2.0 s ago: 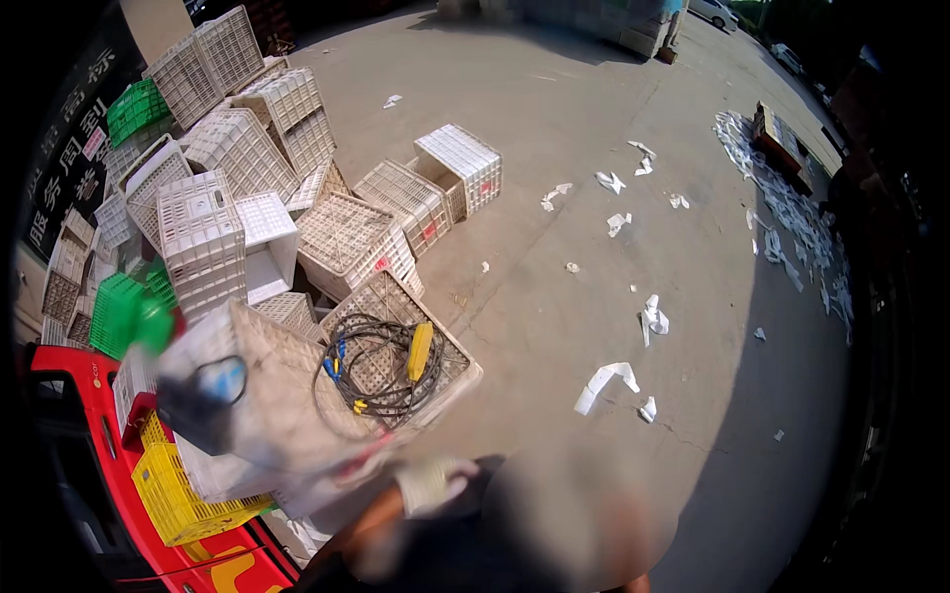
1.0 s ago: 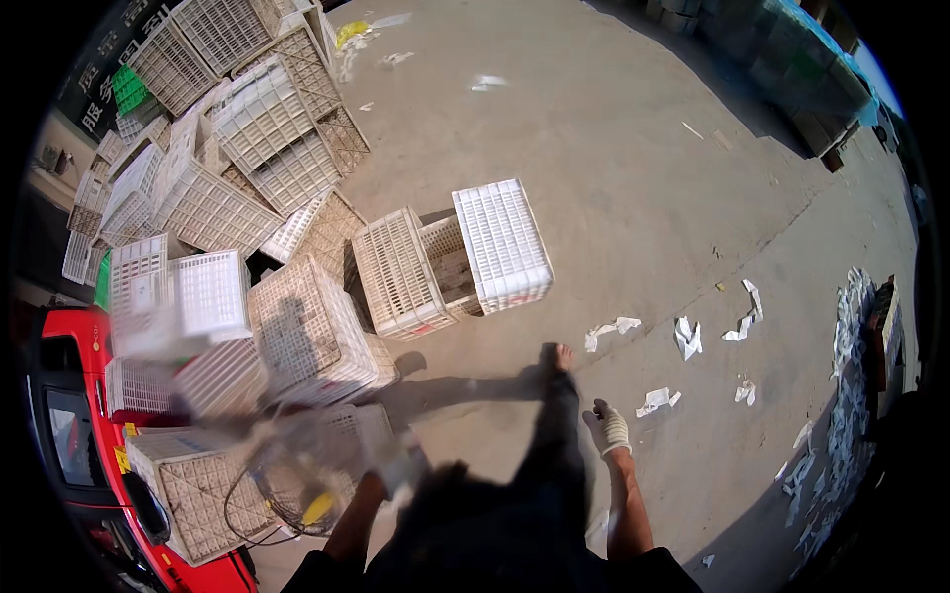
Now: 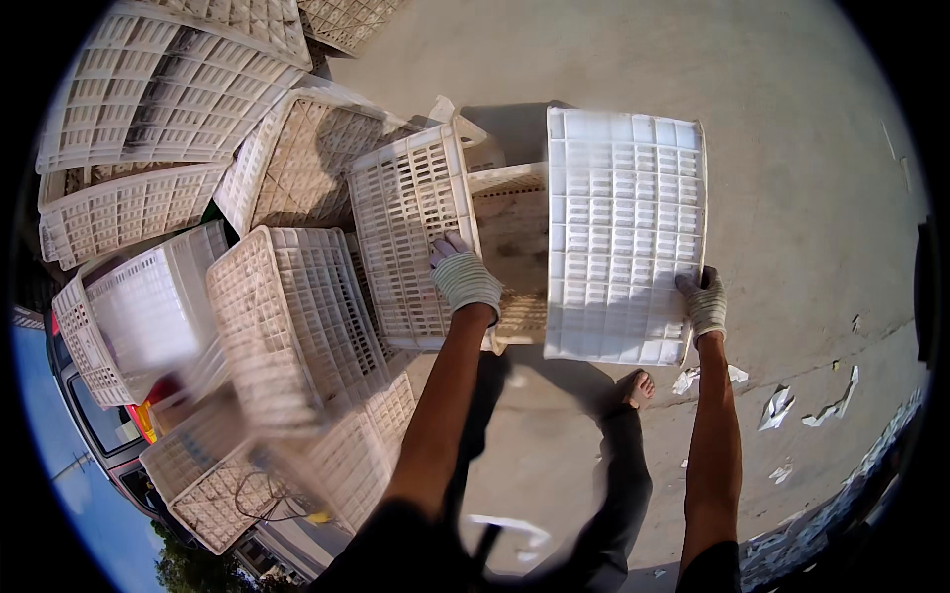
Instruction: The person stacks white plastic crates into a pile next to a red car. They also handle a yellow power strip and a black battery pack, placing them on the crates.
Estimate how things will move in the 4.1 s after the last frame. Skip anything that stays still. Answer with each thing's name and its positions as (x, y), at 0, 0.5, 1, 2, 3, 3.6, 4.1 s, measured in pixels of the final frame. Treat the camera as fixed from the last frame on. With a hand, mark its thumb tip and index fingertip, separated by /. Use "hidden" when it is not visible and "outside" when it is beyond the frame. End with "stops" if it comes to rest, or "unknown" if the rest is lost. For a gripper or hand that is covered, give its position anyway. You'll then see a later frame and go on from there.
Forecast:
black battery charger with cables: (172, 516) (172, 516) (172, 516) (172, 516) (172, 516) (173, 507) (166, 542)
white plastic crate with dirty lattice base: (623, 237) (502, 238) (367, 196) (368, 273) stops
beige slotted plastic crate: (419, 237) (383, 225) hidden hidden hidden hidden hidden
left hand: (483, 273)/(445, 238) (417, 263)/(393, 234) (329, 279)/(330, 251) outside/(452, 582) unknown
right hand: (678, 278)/(687, 271) (516, 267)/(547, 256) (290, 308)/(284, 265) (426, 571)/(433, 545) (165, 511)/(167, 497) (138, 492)/(138, 481) (141, 528)/(142, 522)

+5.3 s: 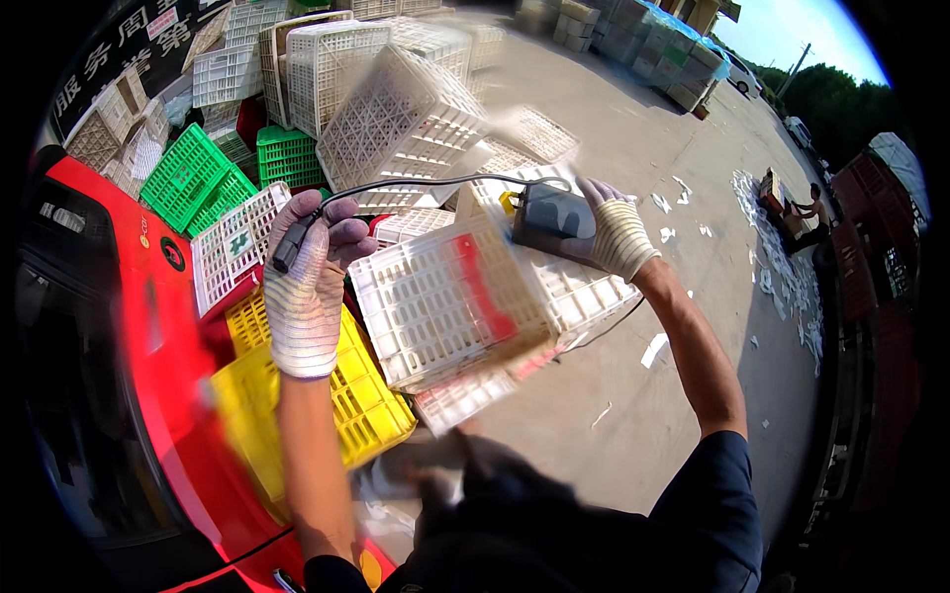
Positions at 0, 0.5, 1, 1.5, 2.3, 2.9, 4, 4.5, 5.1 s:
black battery charger with cables: (555, 219) (560, 208) (476, 114) (232, 182) (251, 216) stops
left hand: (318, 228)/(319, 197) (314, 86)/(314, 73) (86, 258)/(91, 256) unknown
right hand: (568, 243)/(579, 176) (576, 258)/(565, 190) (525, 175)/(513, 58) (262, 202)/(240, 144) (146, 264)/(138, 231) (164, 190)/(161, 190) (178, 248)/(180, 244) (185, 249)/(190, 248) (193, 257)/(195, 257)

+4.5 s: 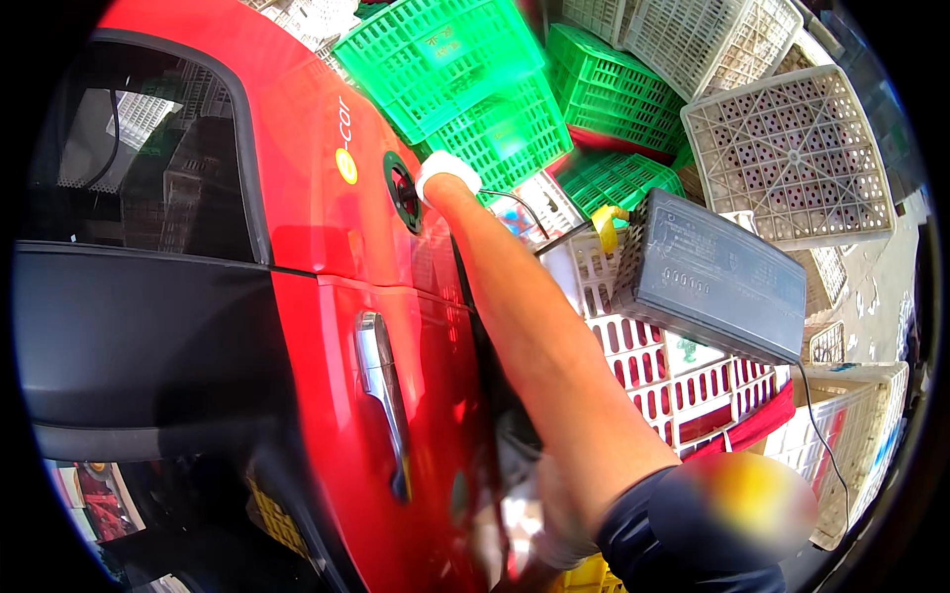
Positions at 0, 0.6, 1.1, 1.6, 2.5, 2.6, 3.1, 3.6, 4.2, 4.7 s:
left hand: (599, 451)/(609, 425) (612, 443)/(621, 420) (614, 439)/(618, 414) (615, 435)/(621, 405) (643, 458)/(631, 420) (641, 467)/(633, 434) (565, 432)/(584, 401) (589, 445)/(596, 416) (587, 452)/(597, 453) (553, 431)/(565, 419)
right hand: (427, 184)/(432, 180) (424, 188)/(425, 187) (420, 180)/(415, 182) (428, 182)/(416, 183) (417, 162)/(416, 157) (432, 173)/(432, 166) (419, 192)/(432, 199) (434, 190)/(443, 202) (686, 407)/(684, 362) (792, 541)/(797, 529)

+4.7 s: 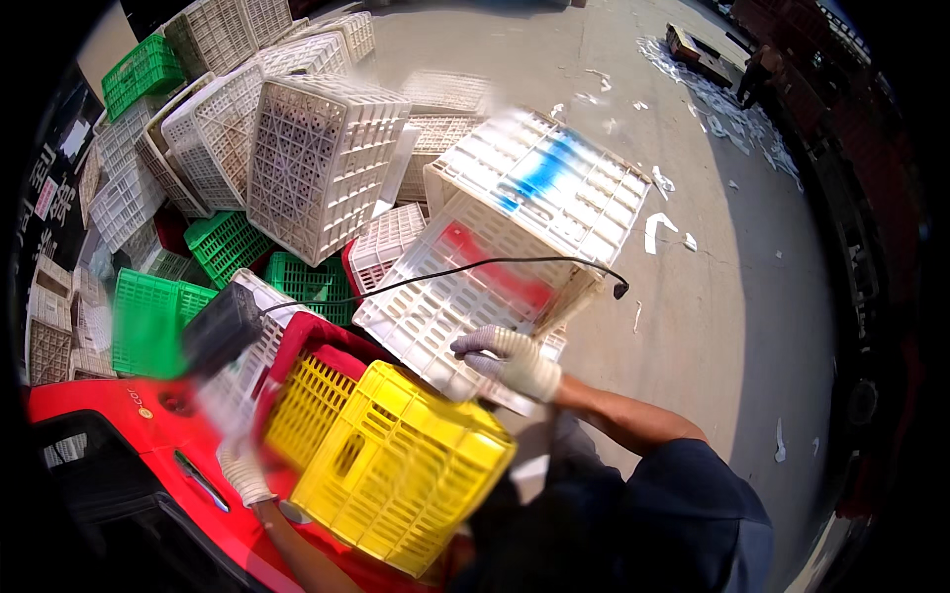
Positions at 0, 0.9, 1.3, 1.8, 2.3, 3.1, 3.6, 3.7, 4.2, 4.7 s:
white plastic crate with oval slots and label panel: (324, 163) (324, 163) (324, 163) (324, 163) (324, 163) (324, 163) (324, 163) (324, 163) (314, 154) (303, 150)
left hand: (241, 443)/(241, 435) (527, 194)/(524, 183) (627, 114)/(626, 111) (671, 93)/(670, 93) (577, 75)/(571, 74) (549, 174)/(538, 172) (554, 180)/(542, 179) (553, 169)/(541, 165) (571, 183)/(556, 178) (580, 189)/(566, 193)
right hand: (469, 359)/(461, 348) (702, 286)/(694, 284) (683, 224)/(680, 224) (688, 206)/(684, 207) (680, 148)/(675, 150) (600, 102)/(595, 103) (527, 95)/(515, 96) (516, 101)/(503, 101) (349, 103)/(347, 117) (338, 114)/(327, 116)

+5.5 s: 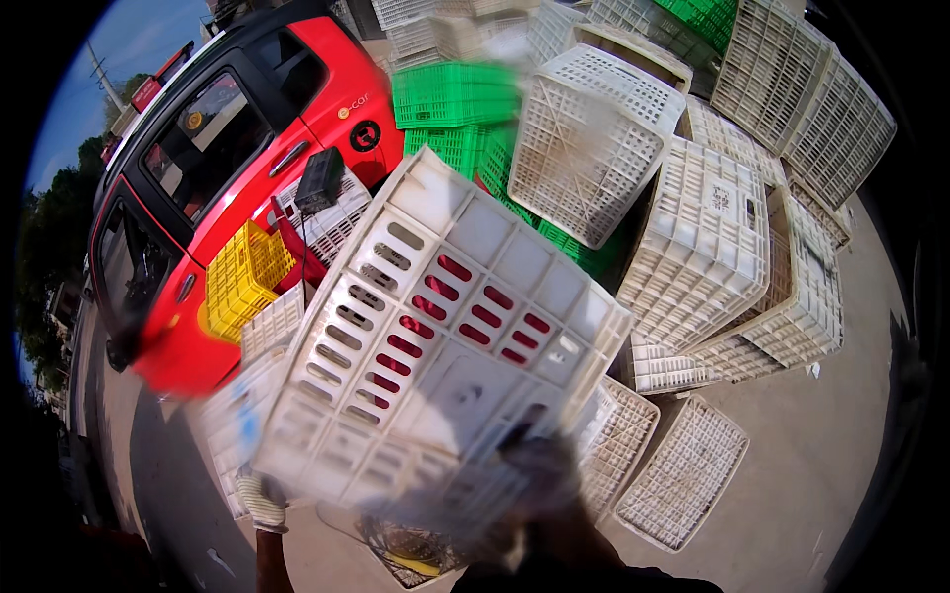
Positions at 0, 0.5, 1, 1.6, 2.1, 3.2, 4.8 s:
black battery charger with cables: (319, 179) (319, 179) (319, 179) (319, 179) (319, 179) (322, 173) (471, 134)
white plastic crate with oval slots and label panel: (442, 348) (347, 235) (326, 162) (519, 237) (512, 233) stops
left hand: (274, 481)/(276, 468) (265, 459)/(268, 453) (270, 464)/(273, 457) (271, 474)/(274, 465) (276, 478)/(276, 467) (278, 482)/(253, 447) (279, 480)/(263, 452)
right hand: (515, 461)/(517, 431) (391, 339)/(382, 285) (454, 225)/(440, 165) (548, 289)/(549, 283) (464, 318)/(447, 320) (281, 195)/(282, 206) outside

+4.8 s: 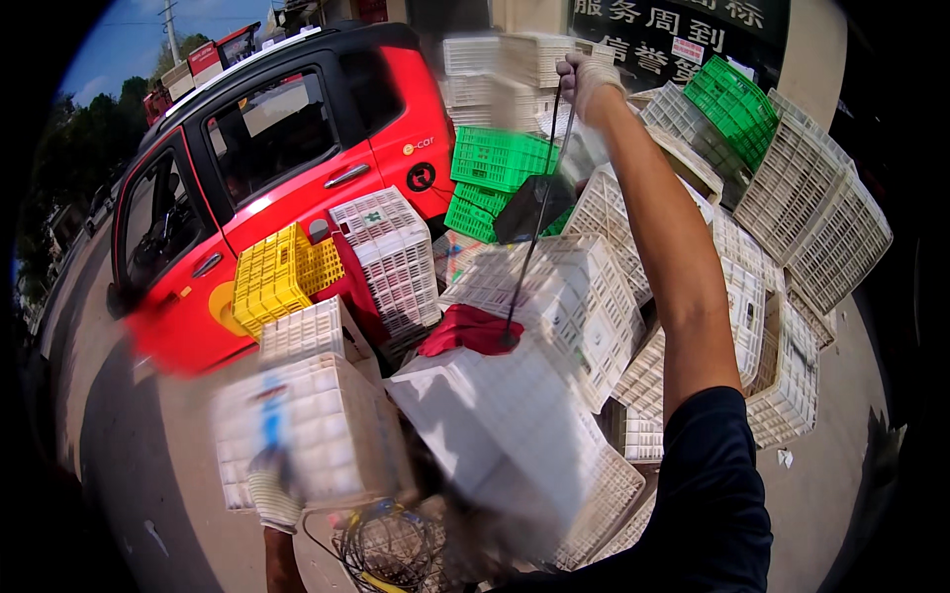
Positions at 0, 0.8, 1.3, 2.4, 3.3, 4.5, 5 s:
black battery charger with cables: (533, 208) (575, 198) (571, 220) (576, 233) (492, 286) (455, 287) (457, 290)
left hand: (290, 482)/(281, 451) (286, 481)/(277, 451) (289, 477)/(282, 447) (291, 470)/(285, 442) (479, 286)/(486, 305) (456, 290)/(478, 293) (463, 292)/(485, 297)
right hand: (565, 52)/(566, 56) (690, 104)/(694, 112) (704, 167)/(697, 174) (675, 170)/(675, 183) (643, 316)/(620, 321) (649, 290)/(670, 272) (650, 240)/(675, 236)

